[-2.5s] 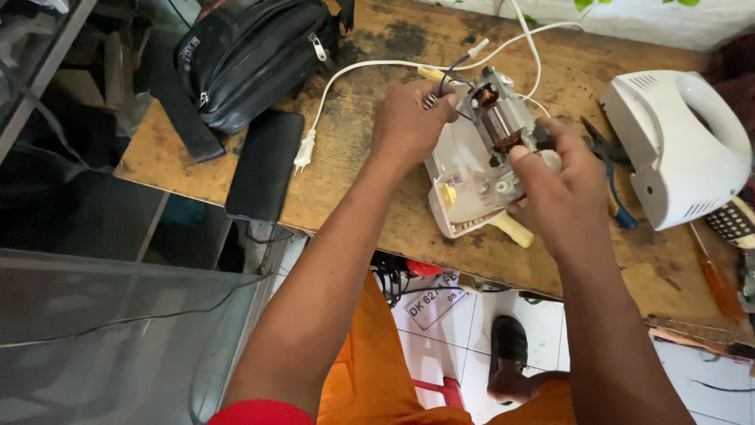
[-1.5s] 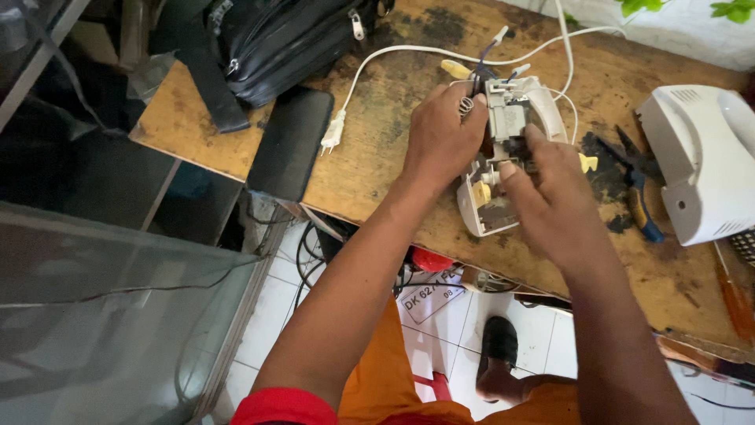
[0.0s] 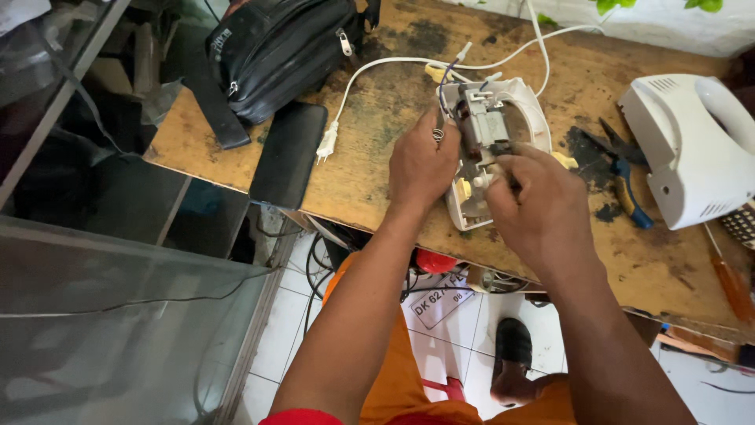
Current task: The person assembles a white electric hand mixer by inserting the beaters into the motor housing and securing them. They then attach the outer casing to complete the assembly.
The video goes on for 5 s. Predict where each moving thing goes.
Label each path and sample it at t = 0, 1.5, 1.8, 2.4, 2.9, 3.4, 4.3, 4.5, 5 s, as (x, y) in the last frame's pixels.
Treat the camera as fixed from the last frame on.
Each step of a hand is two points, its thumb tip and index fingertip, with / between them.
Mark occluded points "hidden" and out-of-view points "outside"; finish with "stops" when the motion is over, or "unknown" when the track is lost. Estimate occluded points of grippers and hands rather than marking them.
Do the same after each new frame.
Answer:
open white mixer housing half: (500, 153) (501, 152) (501, 154) (497, 153) (501, 154) (499, 156) (482, 159) stops
yellow speed switch knob: (565, 162) (565, 162) (550, 179) (544, 182) (551, 184) hidden hidden hidden hidden
left hand: (454, 119)/(443, 104) (453, 123)/(455, 105) (462, 117)/(450, 98) (457, 115)/(449, 99) (461, 113)/(451, 105) (457, 132)/(452, 108) (452, 145)/(437, 118) stops
right hand: (495, 180)/(497, 160) (599, 152)/(582, 131) (563, 186)/(562, 174) (557, 193)/(559, 186) (550, 193)/(541, 174) (555, 160)/(557, 135) (477, 144)/(509, 138) (481, 149)/(505, 122) (480, 143)/(509, 106)

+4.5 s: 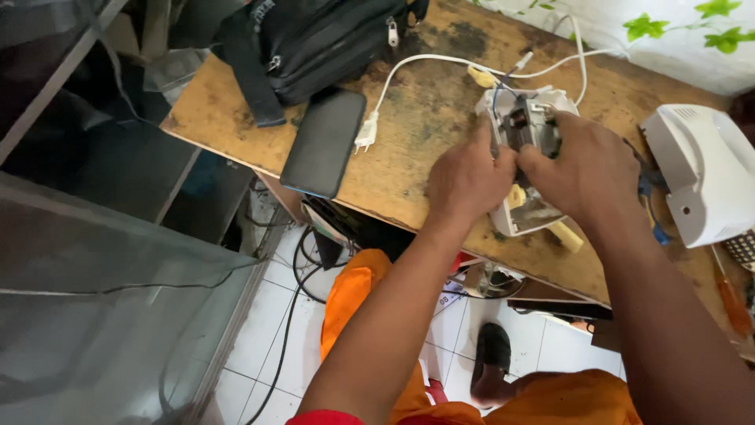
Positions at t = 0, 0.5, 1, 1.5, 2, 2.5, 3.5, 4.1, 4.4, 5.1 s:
open white mixer housing half: (527, 161) (528, 159) (535, 161) (553, 161) (559, 159) (541, 157) (530, 159) (530, 158) (535, 159) (548, 160)
metal mixer motor assembly: (530, 132) (531, 133) (540, 136) (549, 141) (554, 139) (542, 139) (528, 139) (525, 137) (531, 139) (544, 139)
left hand: (504, 146)/(483, 116) (505, 145)/(487, 113) (507, 141)/(503, 115) (503, 190)/(502, 151) (513, 201)/(519, 173) (504, 207)/(505, 175) (508, 215)/(507, 184) (507, 214)/(508, 183) (509, 210)/(509, 179) (514, 207)/(506, 178)
right hand: (531, 153)/(549, 129) (526, 146)/(551, 114) (526, 146)/(560, 144) (637, 160)/(626, 149) (582, 200)/(579, 189) (564, 163)/(575, 134) (516, 154)/(539, 124) (511, 152)/(545, 145) (520, 146)/(550, 123) (555, 163)/(551, 163)

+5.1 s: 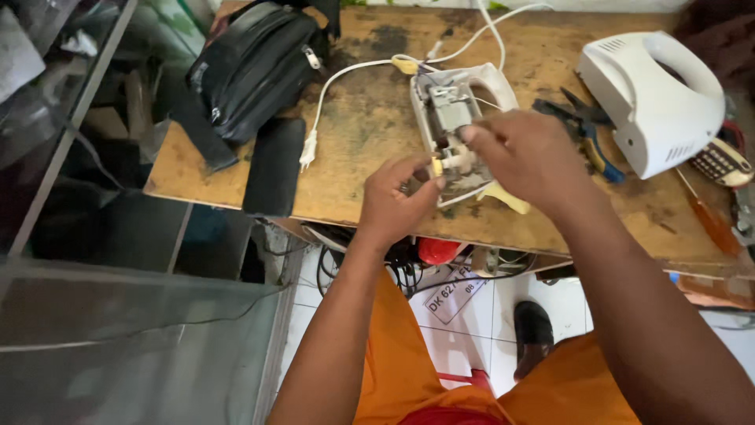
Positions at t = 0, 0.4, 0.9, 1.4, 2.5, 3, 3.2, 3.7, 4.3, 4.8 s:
yellow speed switch knob: hidden (521, 155) (517, 160) (504, 177) (503, 173) (509, 173) stops
left hand: (448, 184)/(434, 160) (448, 134)/(413, 137) (460, 120)/(433, 142) (448, 116)/(435, 137) (453, 120)/(433, 149) (454, 112)/(429, 150) (444, 115)/(437, 125) (457, 114)/(433, 148) stops
right hand: (462, 134)/(471, 134) (526, 131)/(525, 123) (520, 143)/(512, 138) (508, 157)/(501, 148) (491, 184)/(496, 159) (504, 195)/(522, 141) (519, 194)/(522, 166) (517, 185)/(518, 162) (510, 186)/(511, 161) (503, 195)/(508, 164)

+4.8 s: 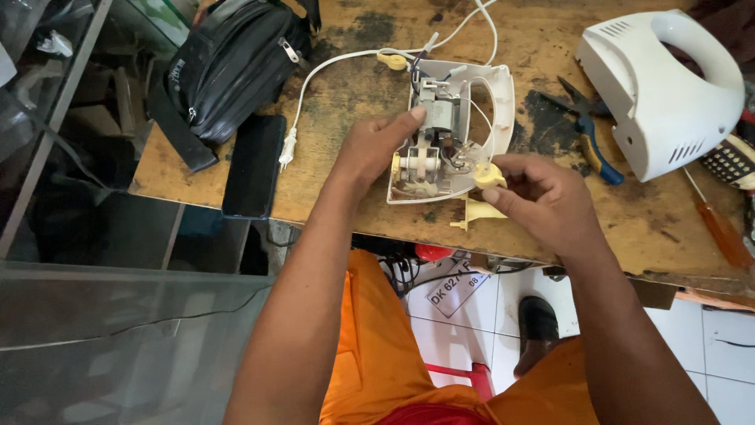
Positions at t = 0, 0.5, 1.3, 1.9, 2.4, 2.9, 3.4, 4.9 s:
metal mixer motor assembly: (438, 116) (438, 115) (435, 117) (435, 118) (437, 113) (452, 111) stops
yellow speed switch knob: (488, 177) (495, 165) (484, 182) (473, 190) (441, 151) (443, 133) (439, 128) (440, 125)
left hand: (432, 113)/(414, 147) (432, 110)/(413, 145) (418, 112)/(415, 120) (418, 112)/(417, 122) (451, 174)/(429, 128) (442, 135)/(419, 168) (435, 130)/(413, 166) (436, 126)/(405, 163)
right hand: (485, 197)/(491, 164) (481, 179)/(486, 143) (491, 189)/(497, 176) (497, 202)/(478, 164) (451, 146)/(451, 131) (458, 143)/(458, 138) stops

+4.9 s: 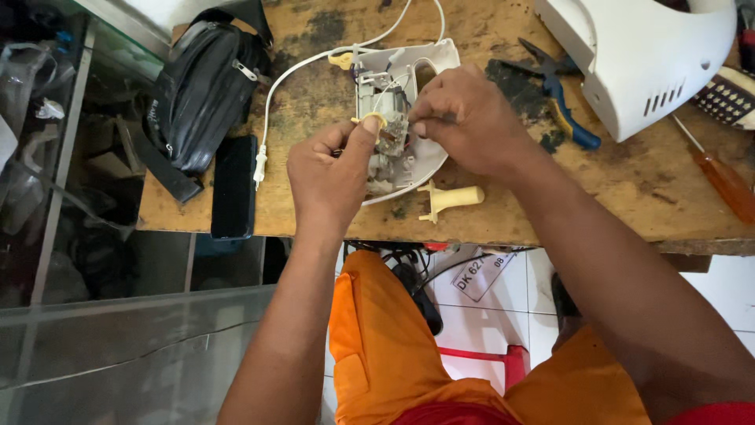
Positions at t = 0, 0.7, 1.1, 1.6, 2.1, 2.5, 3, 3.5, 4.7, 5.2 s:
yellow speed switch knob: (370, 122) (387, 129) (411, 144) (423, 151) (436, 150) (442, 148) (439, 139) (438, 147) (450, 148) (451, 131)
left hand: (371, 122)/(345, 167) (400, 142)/(384, 149) (416, 168)/(398, 134) (404, 173)/(400, 140) (385, 161)/(353, 120) (378, 164)/(358, 142) (381, 166)/(355, 145) (380, 166)/(355, 149) (362, 168)/(354, 144) (365, 167)/(354, 145)
right hand: (413, 128)/(413, 130) (416, 127)/(414, 124) (423, 130)/(417, 126) (438, 105)/(421, 104) (426, 168)/(424, 140) (437, 164)/(416, 124) (438, 153)/(418, 132) (440, 167)/(422, 126) (461, 159)/(444, 131) (461, 133)/(470, 126)

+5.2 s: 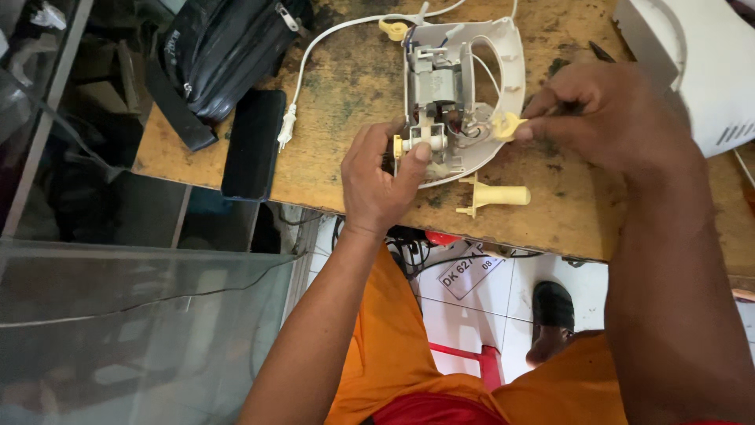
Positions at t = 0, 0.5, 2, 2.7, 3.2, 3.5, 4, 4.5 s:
yellow speed switch knob: (506, 126) (496, 141) (502, 139) (504, 143) (506, 141) (503, 145) (498, 155) (493, 152)
right hand: (520, 130)/(530, 125) (510, 145)/(515, 144) (512, 144)/(509, 122) (493, 168)/(506, 126) (495, 158)/(503, 124) (490, 161)/(500, 130) (484, 168)/(497, 139) (483, 167)/(482, 152)

